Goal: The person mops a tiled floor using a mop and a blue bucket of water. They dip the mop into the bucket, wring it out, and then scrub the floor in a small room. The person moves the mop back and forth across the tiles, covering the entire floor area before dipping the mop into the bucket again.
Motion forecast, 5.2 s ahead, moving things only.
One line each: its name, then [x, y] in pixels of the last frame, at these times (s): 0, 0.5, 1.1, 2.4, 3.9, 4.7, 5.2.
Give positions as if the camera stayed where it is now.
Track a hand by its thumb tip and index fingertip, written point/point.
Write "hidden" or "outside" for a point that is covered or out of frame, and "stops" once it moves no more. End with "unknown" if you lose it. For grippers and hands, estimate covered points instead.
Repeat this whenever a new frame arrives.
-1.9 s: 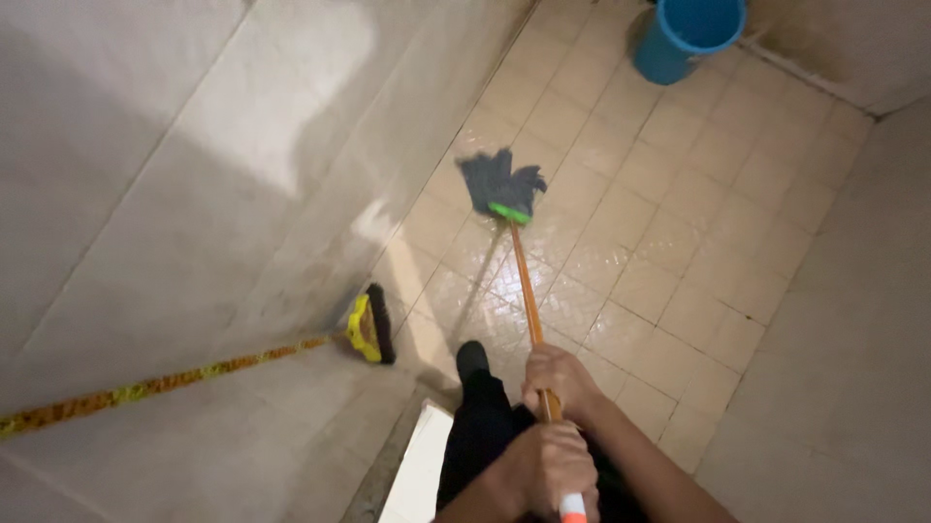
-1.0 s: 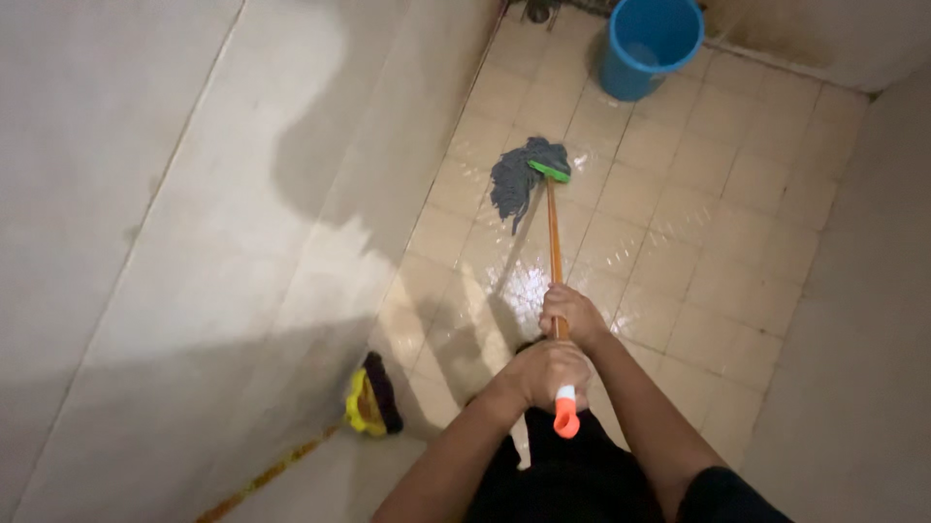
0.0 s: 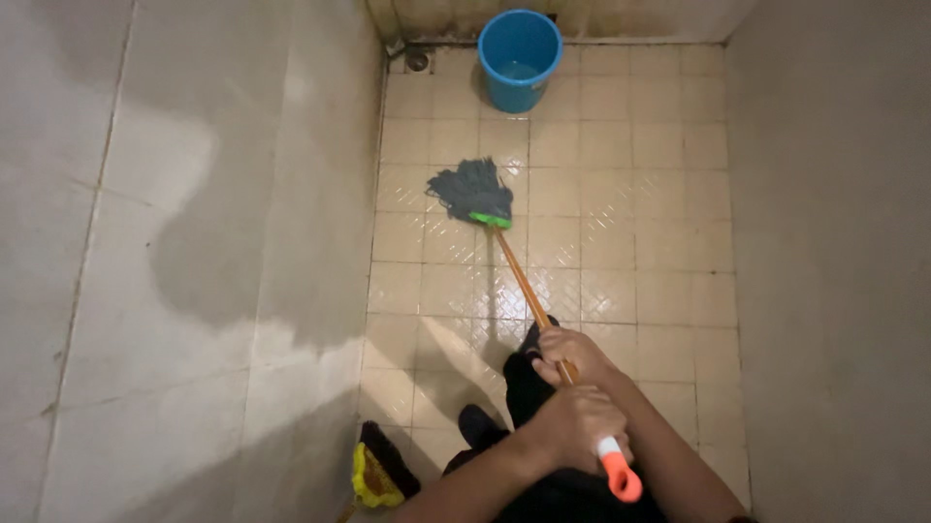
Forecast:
gray string mop with orange handle: [528, 293] [552, 364] [569, 219] [517, 368] [531, 285] [570, 381] [618, 244]
left hand: [625, 459]/[607, 440] outside [631, 374]/[616, 361] outside [557, 449]/[534, 442] outside [633, 401]/[622, 390]
right hand: [535, 363]/[560, 365] [558, 448]/[582, 458] [571, 310]/[585, 304] [521, 463]/[539, 457] [518, 361]/[527, 368] [553, 464]/[572, 471] [596, 336]/[602, 333]

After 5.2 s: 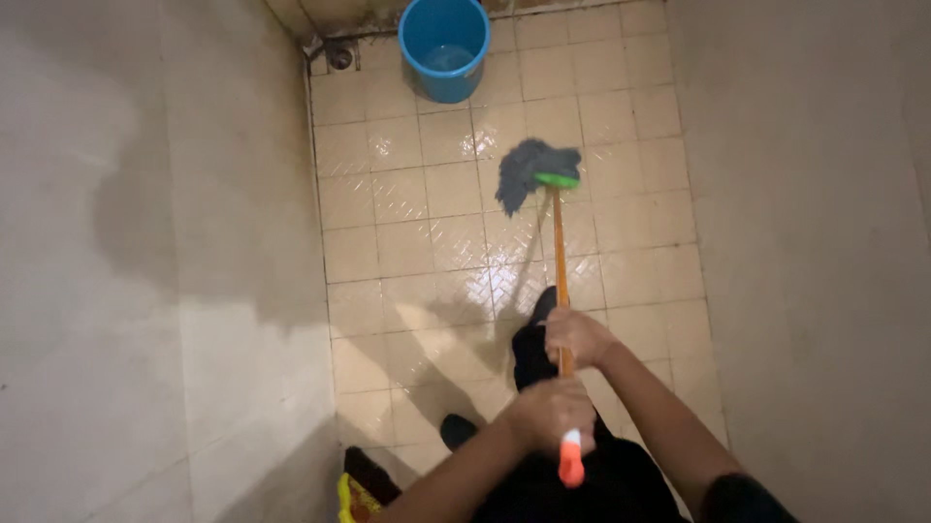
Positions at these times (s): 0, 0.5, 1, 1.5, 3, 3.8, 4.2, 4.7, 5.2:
gray string mop with orange handle: [560, 266] [592, 98] [579, 182] [550, 233] [580, 251] [633, 323] [612, 221] [611, 198] [659, 360]
left hand: [589, 443]/[576, 434] [637, 204]/[624, 200] [651, 335]/[638, 326] [628, 376]/[604, 379] [625, 378]/[610, 384] [695, 487]/[679, 489] [655, 354]/[640, 355] [659, 323]/[644, 319] outside
right hand: [552, 360]/[558, 357] [591, 188]/[596, 175] [579, 279]/[595, 274] [561, 334]/[568, 324] [560, 335]/[565, 329] [616, 408]/[633, 398] [608, 293]/[616, 290] [599, 266]/[611, 264] [634, 450]/[651, 446]

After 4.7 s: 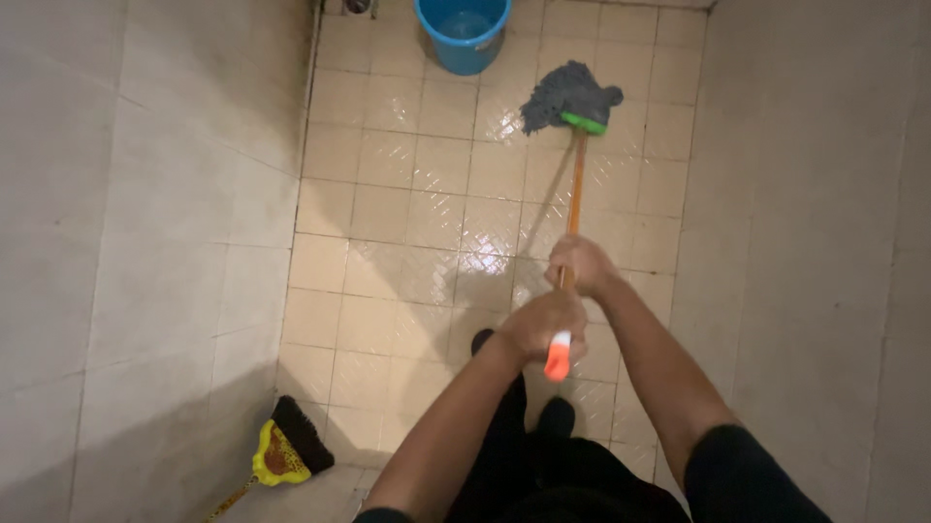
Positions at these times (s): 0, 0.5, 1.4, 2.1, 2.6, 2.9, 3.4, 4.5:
gray string mop with orange handle: [575, 203] [570, 383] [614, 328] [610, 288] [621, 238] [675, 147] [739, 21] [679, 302]
left hand: [582, 345]/[568, 337] outside [599, 489]/[589, 487] [592, 478]/[580, 464] [619, 418]/[600, 405] [677, 301]/[668, 289] [738, 132]/[736, 122] [695, 471]/[669, 459]
right hand: [552, 272]/[563, 272] [527, 464]/[544, 464] [574, 392]/[585, 394] [567, 382]/[580, 378] [573, 348]/[583, 344] [634, 261]/[622, 238] [672, 126]/[682, 118] [634, 377]/[641, 371]

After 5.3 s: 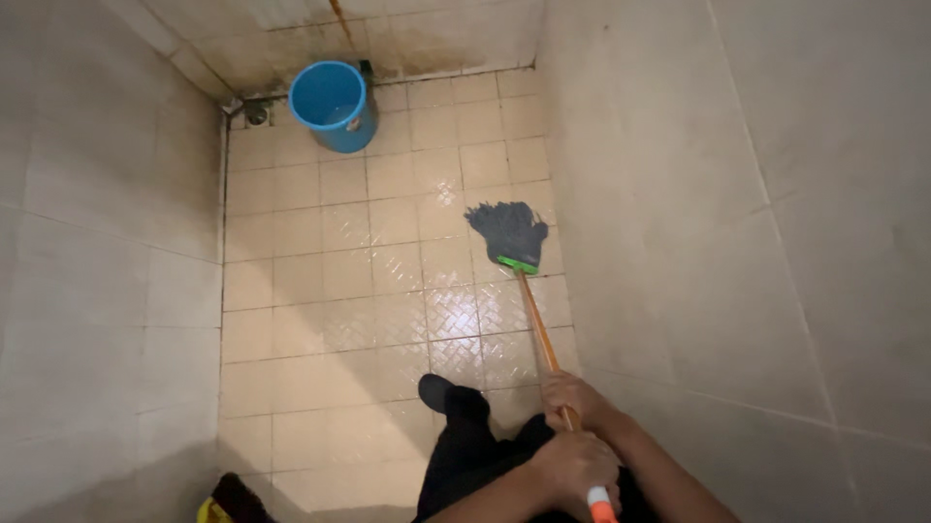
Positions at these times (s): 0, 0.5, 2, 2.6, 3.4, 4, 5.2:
gray string mop with orange handle: [543, 336] [539, 275] [512, 84] [498, 204] [502, 132] [491, 119] [434, 229]
left hand: [611, 513]/[601, 497] [594, 428]/[584, 417] [541, 166]/[534, 163] [568, 331]/[553, 326] [553, 225]/[547, 212] [503, 204]/[493, 199] [438, 336]/[416, 338]
right hand: [551, 419]/[560, 416] [545, 356]/[556, 348] [510, 157]/[516, 149] [516, 278]/[529, 268] [507, 199]/[519, 191] [487, 203]/[492, 198] [427, 308]/[435, 303]

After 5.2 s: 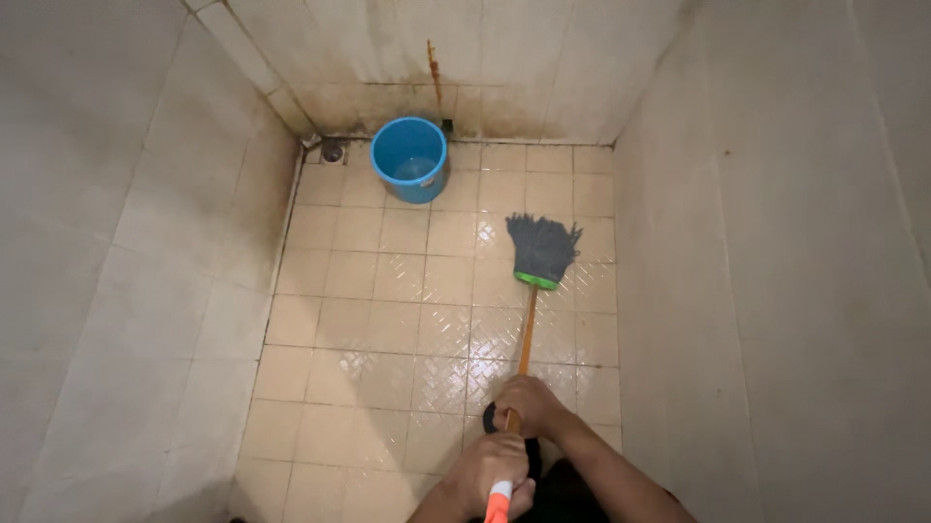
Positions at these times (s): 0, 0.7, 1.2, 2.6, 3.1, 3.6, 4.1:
gray string mop with orange handle: [527, 344] [517, 475] [410, 506] [353, 446] [322, 472] [437, 478] [322, 493]
left hand: [528, 487]/[506, 486] outside outside outside outside/[107, 514] outside outside
right hand: [501, 421]/[511, 418] outside outside [279, 459]/[286, 471] [227, 470]/[233, 485] [378, 474]/[378, 486] [225, 486]/[227, 505]

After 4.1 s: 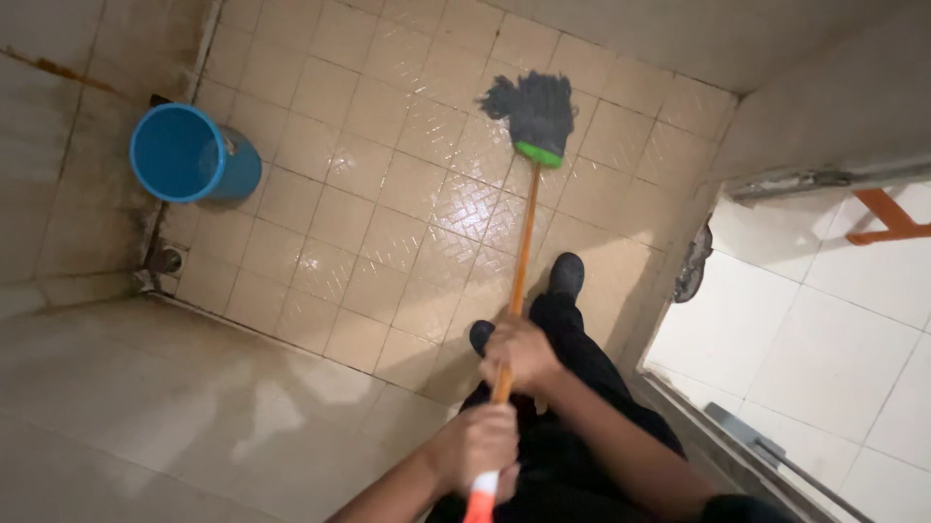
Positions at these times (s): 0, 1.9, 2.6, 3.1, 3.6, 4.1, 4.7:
gray string mop with orange handle: [522, 260] [521, 345] [619, 220] [594, 284] [564, 411] [575, 391] [660, 238]
right hand: [484, 367]/[504, 366] [468, 450]/[483, 448] [575, 274]/[580, 274] [535, 346]/[547, 348] [510, 500]/[522, 503] [543, 469]/[568, 485] [645, 296]/[653, 301]

